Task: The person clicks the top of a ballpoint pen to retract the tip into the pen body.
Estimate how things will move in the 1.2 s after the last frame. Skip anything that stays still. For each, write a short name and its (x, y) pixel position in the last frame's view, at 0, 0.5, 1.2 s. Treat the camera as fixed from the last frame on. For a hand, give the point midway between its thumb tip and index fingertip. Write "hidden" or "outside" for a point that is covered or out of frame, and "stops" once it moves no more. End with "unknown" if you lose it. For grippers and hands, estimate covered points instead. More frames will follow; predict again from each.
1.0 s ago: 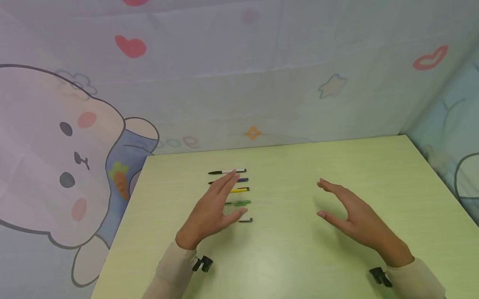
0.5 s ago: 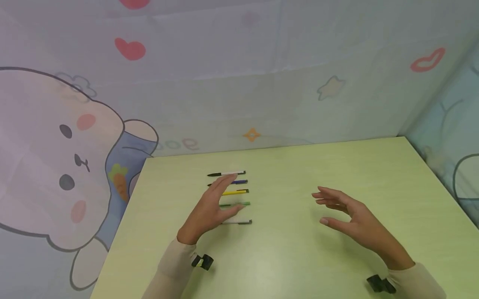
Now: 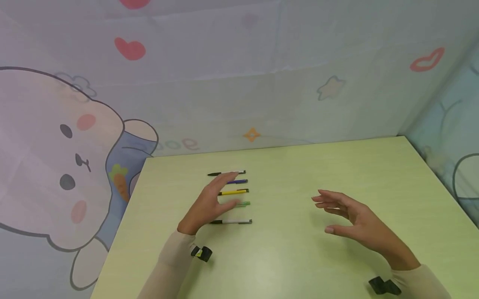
left hand: (238, 185) (237, 179) (234, 170)

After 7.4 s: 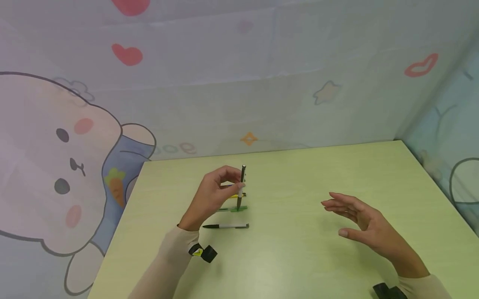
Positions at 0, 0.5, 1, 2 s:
white and black ballpoint pen: (241, 188) (246, 196) (253, 205) (265, 215)
left hand: (242, 180) (245, 187) (253, 195) (264, 203)
right hand: (330, 210) (328, 207) (326, 206) (316, 203)

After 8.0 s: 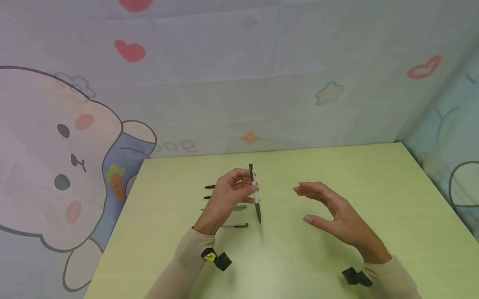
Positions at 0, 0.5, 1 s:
white and black ballpoint pen: (255, 194) (246, 185) (236, 178)
left hand: (254, 181) (244, 174) (236, 167)

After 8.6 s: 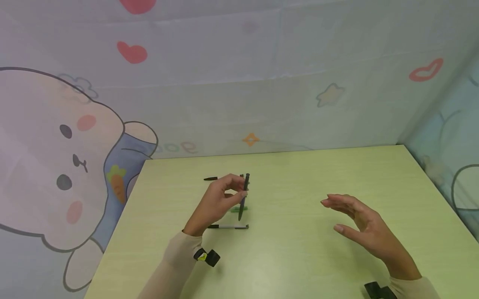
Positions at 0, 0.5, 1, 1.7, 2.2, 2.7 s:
blue ballpoint pen: (244, 197) (251, 205) (257, 211) (265, 214) (270, 214) (273, 214)
left hand: (246, 187) (252, 195) (257, 199) (264, 201) (269, 202) (273, 201)
right hand: (327, 208) (323, 207) (313, 204) (304, 202) (295, 200) (287, 197)

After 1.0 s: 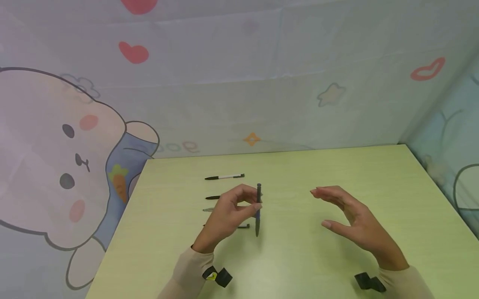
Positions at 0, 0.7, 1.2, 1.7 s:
blue ballpoint pen: (258, 210) (266, 213) (271, 213) (274, 214)
left hand: (258, 199) (265, 201) (270, 201) (273, 201)
right hand: (314, 204) (304, 201) (296, 199) (288, 197)

